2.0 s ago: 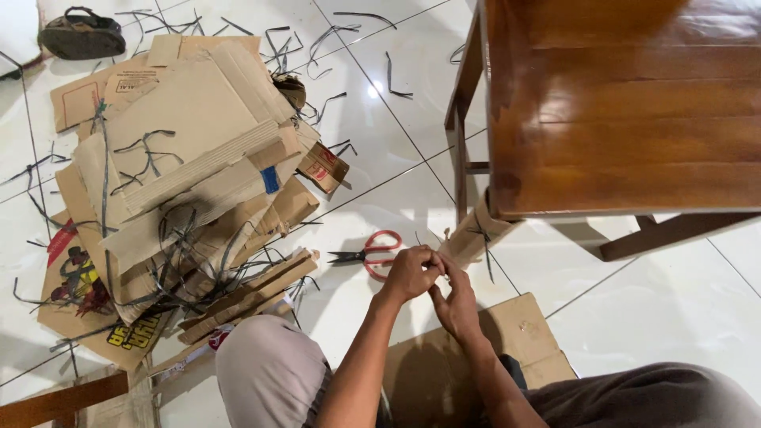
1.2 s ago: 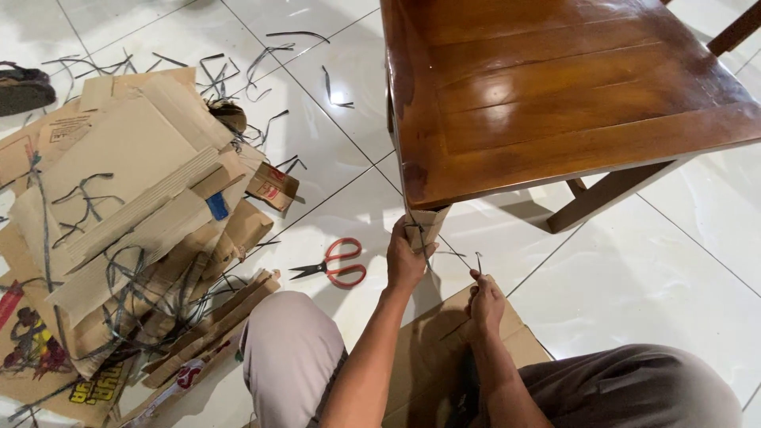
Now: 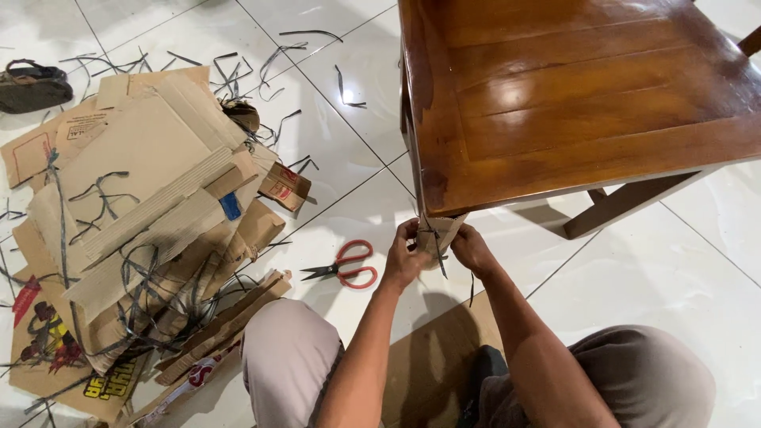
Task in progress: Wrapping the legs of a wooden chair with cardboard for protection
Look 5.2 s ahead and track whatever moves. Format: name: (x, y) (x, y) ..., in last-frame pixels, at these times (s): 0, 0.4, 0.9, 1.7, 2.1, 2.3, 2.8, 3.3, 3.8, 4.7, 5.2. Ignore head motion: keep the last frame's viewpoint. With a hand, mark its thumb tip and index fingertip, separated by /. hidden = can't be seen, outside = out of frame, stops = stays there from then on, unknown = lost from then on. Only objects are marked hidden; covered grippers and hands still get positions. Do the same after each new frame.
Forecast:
black plastic tie string: (472, 283) (473, 278) (457, 258) (413, 257) (419, 266) (419, 270) (406, 274) (417, 265) stops
left hand: (433, 256)/(419, 222) (413, 207)/(420, 217) (404, 228)/(411, 227) (419, 253)/(419, 262) (422, 262)/(422, 264) (424, 262)/(422, 267) (421, 268)/(421, 267) (416, 269)/(418, 264) (410, 272)/(412, 269) (411, 247)/(416, 247) (418, 256)/(412, 251)
right hand: (448, 232)/(437, 234) (452, 232)/(441, 236) (457, 236)/(450, 231) (427, 266)/(424, 268) (425, 277)/(425, 276) (421, 283)/(422, 286) (410, 290)/(416, 297) (417, 257)/(422, 267) (431, 257)/(428, 263) (425, 260)/(424, 267) (425, 265)/(426, 263)

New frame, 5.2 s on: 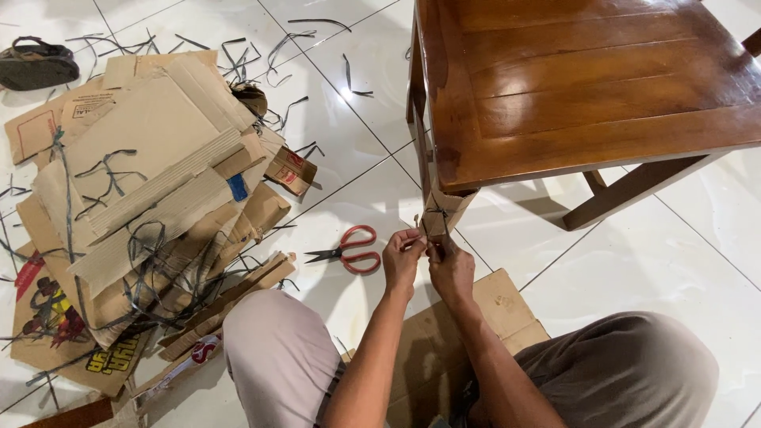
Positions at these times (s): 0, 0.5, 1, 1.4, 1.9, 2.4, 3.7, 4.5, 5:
left hand: (425, 239)/(418, 235) (427, 240)/(428, 245) (424, 246)/(423, 251) (426, 245)/(420, 245) (425, 240)/(423, 242) (418, 219)/(418, 222) (422, 239)/(418, 242) (422, 237)/(423, 239) (425, 237)/(428, 240)
right hand: (432, 246)/(432, 245) (429, 248)/(431, 246) (429, 247)/(430, 247) (430, 248)/(431, 249) (433, 247)/(433, 246) (441, 252)/(435, 245) (435, 269)/(426, 266) (437, 239)/(442, 237) (420, 239)/(425, 236)

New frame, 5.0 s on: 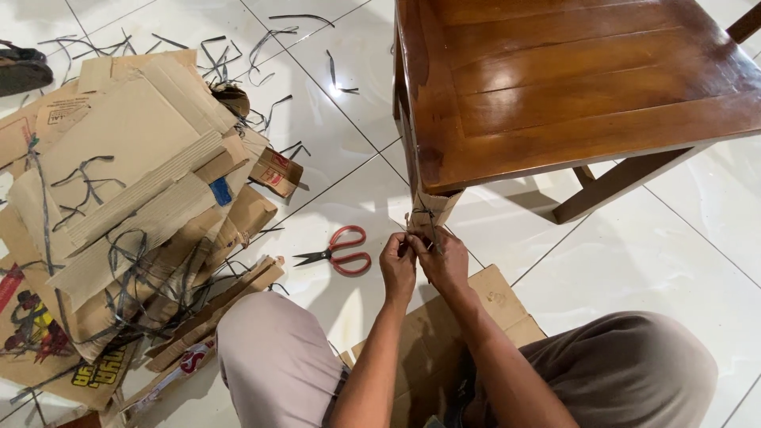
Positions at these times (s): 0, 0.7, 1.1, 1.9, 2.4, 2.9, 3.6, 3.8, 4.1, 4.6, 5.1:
left hand: (415, 237)/(418, 241) (411, 248)/(413, 241) (411, 249)/(410, 246) (414, 234)/(412, 241) (411, 233)/(414, 238) (409, 236)/(411, 239) (412, 241)/(413, 237) (411, 240)/(412, 236) (403, 232)/(402, 230) (408, 230)/(409, 231) (404, 224)/(406, 226)
right hand: (409, 240)/(414, 237) (422, 250)/(427, 251) (420, 245)/(417, 242) (419, 244)/(423, 244) (418, 240)/(419, 240) (417, 241)/(417, 242) (418, 244)/(421, 241) (419, 243)/(422, 242) (428, 241)/(432, 244) (423, 248)/(427, 252) (422, 254)/(414, 252)

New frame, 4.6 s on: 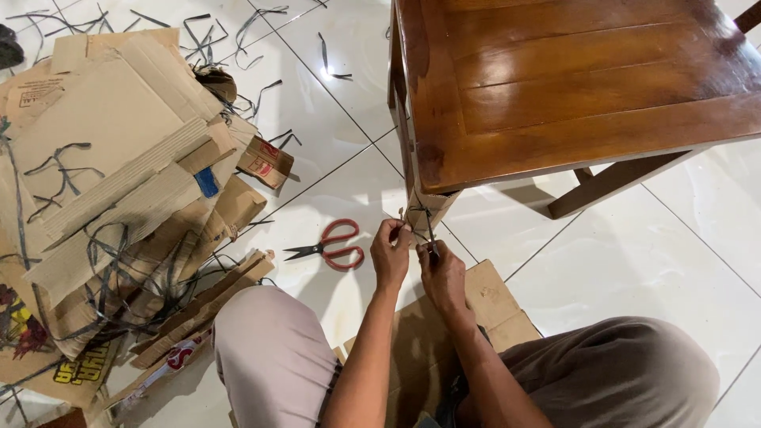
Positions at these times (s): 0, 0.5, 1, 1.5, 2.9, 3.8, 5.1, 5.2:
black plastic tie string: hidden hidden hidden hidden (287, 287) (378, 290) (416, 285) (429, 280)
left hand: (406, 229)/(406, 231) (401, 224)/(404, 225) (395, 233)/(402, 229) (386, 268)/(389, 260) (313, 308)/(318, 297) (374, 290)/(377, 289) (408, 276)/(406, 273) (408, 274)/(404, 267)
right hand: (421, 248)/(424, 253) (420, 255)/(411, 252) (424, 271)/(418, 269) (397, 293)/(392, 292) (335, 314)/(336, 313) (378, 291)/(381, 299) (423, 290)/(425, 300) (433, 285)/(438, 298)

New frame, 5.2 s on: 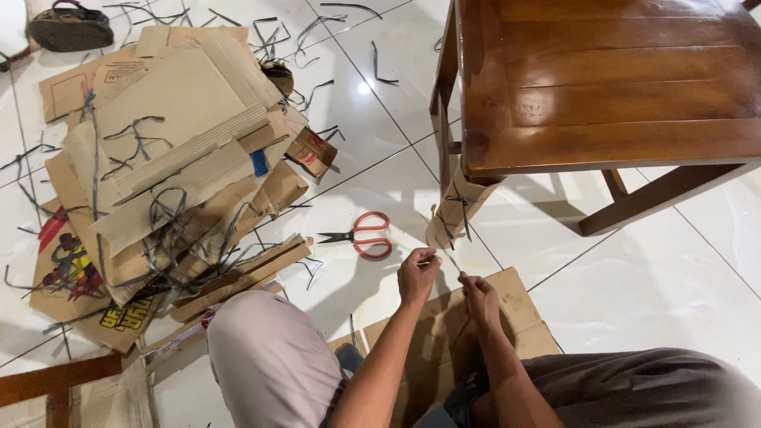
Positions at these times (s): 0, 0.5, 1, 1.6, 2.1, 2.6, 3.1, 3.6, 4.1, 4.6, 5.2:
black plastic tie string: (458, 269) (494, 262) (475, 260) (481, 272) (453, 241) (446, 254) (435, 261) (440, 262) (441, 263) (440, 259) (436, 241)
left hand: (439, 260)/(435, 253) (455, 246)/(431, 216) (453, 237)/(433, 213) (454, 236)/(427, 190) (444, 240)/(432, 217) (445, 242)/(434, 224) (430, 244)/(430, 246) (442, 263)/(441, 265) (441, 264)/(440, 267) (437, 267)/(444, 265) (427, 244)/(429, 239)
right hand: (461, 275)/(464, 287) (500, 265)/(498, 269) (481, 227)/(480, 228) (461, 229)/(462, 232) (461, 240)/(462, 238) (446, 264)/(443, 261) (435, 277)/(434, 270) (439, 287)/(442, 282) (446, 280)/(447, 272) (440, 248)/(443, 246) (444, 250)/(441, 240)

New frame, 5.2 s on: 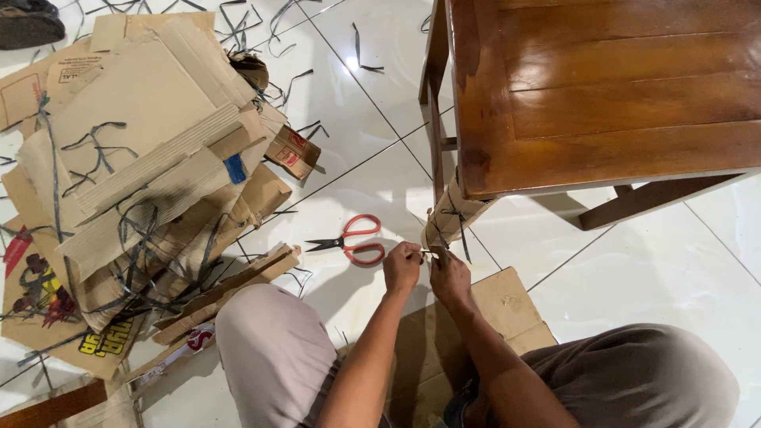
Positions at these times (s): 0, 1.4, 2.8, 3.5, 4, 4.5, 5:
left hand: (417, 256)/(420, 250) (421, 251)/(422, 250) (412, 232)/(412, 232) (425, 248)/(422, 252) (415, 244)/(413, 247) (412, 240)/(409, 244) (422, 243)/(420, 250)
right hand: (435, 262)/(431, 250) (427, 261)/(427, 259) (430, 273)/(427, 270) (426, 277)/(422, 275) (435, 282)/(430, 265) (441, 277)/(435, 269) (431, 254)/(435, 257)

